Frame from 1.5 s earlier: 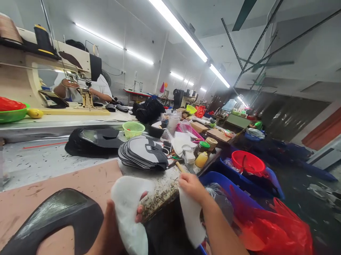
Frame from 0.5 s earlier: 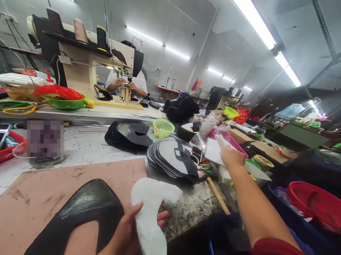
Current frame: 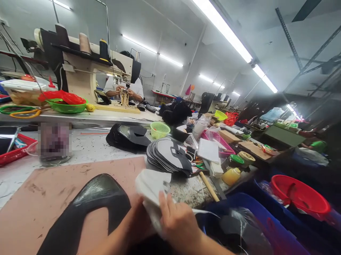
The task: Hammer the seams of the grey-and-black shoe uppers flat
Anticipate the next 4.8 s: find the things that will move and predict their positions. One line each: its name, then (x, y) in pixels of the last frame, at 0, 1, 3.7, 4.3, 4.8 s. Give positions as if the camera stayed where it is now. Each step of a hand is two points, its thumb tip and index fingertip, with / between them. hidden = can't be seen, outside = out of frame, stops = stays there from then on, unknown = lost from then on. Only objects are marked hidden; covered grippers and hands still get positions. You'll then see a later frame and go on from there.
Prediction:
stack of white lining pieces: (153, 190) (158, 194) (213, 150) stops
white U-shaped lining piece: hidden hidden (213, 173) outside outside
left hand: (144, 194)/(166, 193) (143, 192)/(165, 197) (165, 219)/(166, 201) outside outside
right hand: (168, 206)/(164, 190) (160, 226)/(160, 201) (206, 163)/(204, 162) (130, 220)/(136, 201) outside/(109, 230)

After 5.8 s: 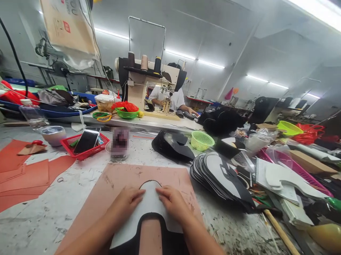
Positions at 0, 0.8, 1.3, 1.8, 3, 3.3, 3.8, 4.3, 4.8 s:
white U-shaped lining piece: (151, 198) (152, 198) (154, 196) (156, 195) (139, 206) (139, 205) (144, 201) stops
left hand: (143, 197)/(148, 192) (142, 194)/(147, 191) (143, 193)/(146, 188) (145, 193)/(146, 187) (126, 226)/(123, 232) (114, 231)/(113, 237) (141, 225)/(150, 201) outside/(134, 254) outside/(135, 254)
right hand: (159, 197)/(150, 190) (161, 195)/(153, 194) (179, 215)/(176, 208) (185, 211)/(179, 213) unknown

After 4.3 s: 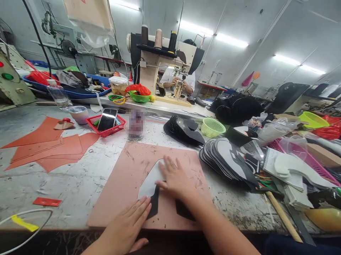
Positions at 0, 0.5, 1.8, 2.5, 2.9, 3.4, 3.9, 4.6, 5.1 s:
black leather shoe upper: (156, 195) (156, 195) (168, 201) (166, 210) (160, 217) (168, 208) (151, 199) (161, 191) (180, 199)
white U-shaped lining piece: (155, 175) (155, 175) (163, 181) (160, 190) (163, 184) (166, 177) (170, 171) (160, 173) (168, 172)
left hand: (142, 237)/(152, 207) (140, 231)/(153, 206) (128, 223)/(130, 221) (133, 242)/(155, 215) (147, 249)/(150, 237) (143, 226)/(139, 235) (141, 198)/(144, 189) (143, 246)/(148, 222) (157, 245)/(154, 237)
right hand: (153, 184)/(156, 166) (161, 176)/(161, 161) (138, 248)/(137, 202) (153, 237)/(141, 235) (173, 205)/(168, 202) (193, 193)/(186, 189) (151, 186)/(147, 178) (164, 171)/(164, 158) (150, 205)/(151, 198)

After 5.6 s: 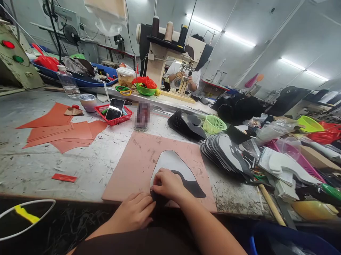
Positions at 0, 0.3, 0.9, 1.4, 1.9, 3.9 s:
black leather shoe upper: (181, 180) (179, 177) (179, 177) (179, 177) (176, 175) hidden
left hand: (152, 210)/(157, 204) (153, 210)/(157, 204) (151, 210)/(156, 206) (149, 212)/(156, 204) (162, 189)/(156, 189) unknown
right hand: (154, 186)/(155, 187) (155, 190)/(153, 190) (156, 183)/(155, 186) (153, 190)/(150, 194) (167, 157)/(168, 152) (260, 199)/(257, 191)

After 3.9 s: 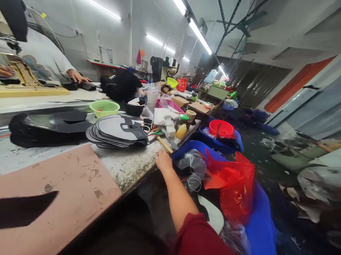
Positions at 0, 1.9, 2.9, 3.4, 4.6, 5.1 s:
black leather shoe upper: hidden (2, 233) outside outside hidden hidden
orange U-shaped template: hidden (95, 139) outside (10, 226) (13, 227) (13, 227)
thin white marking pen: hidden (149, 168) outside (87, 221) outside outside
right hand: (159, 160)/(157, 155) (127, 156)/(132, 156) outside (75, 232)/(67, 225) outside outside

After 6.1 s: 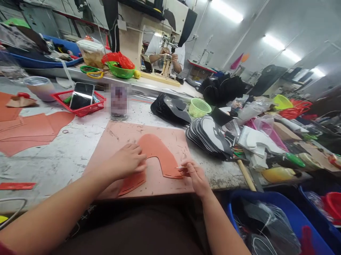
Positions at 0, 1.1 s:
thin white marking pen: (185, 167) (179, 172)
left hand: (145, 166)/(143, 161) (163, 167)/(166, 157)
right hand: (188, 163)/(181, 167) (179, 169)/(175, 173)

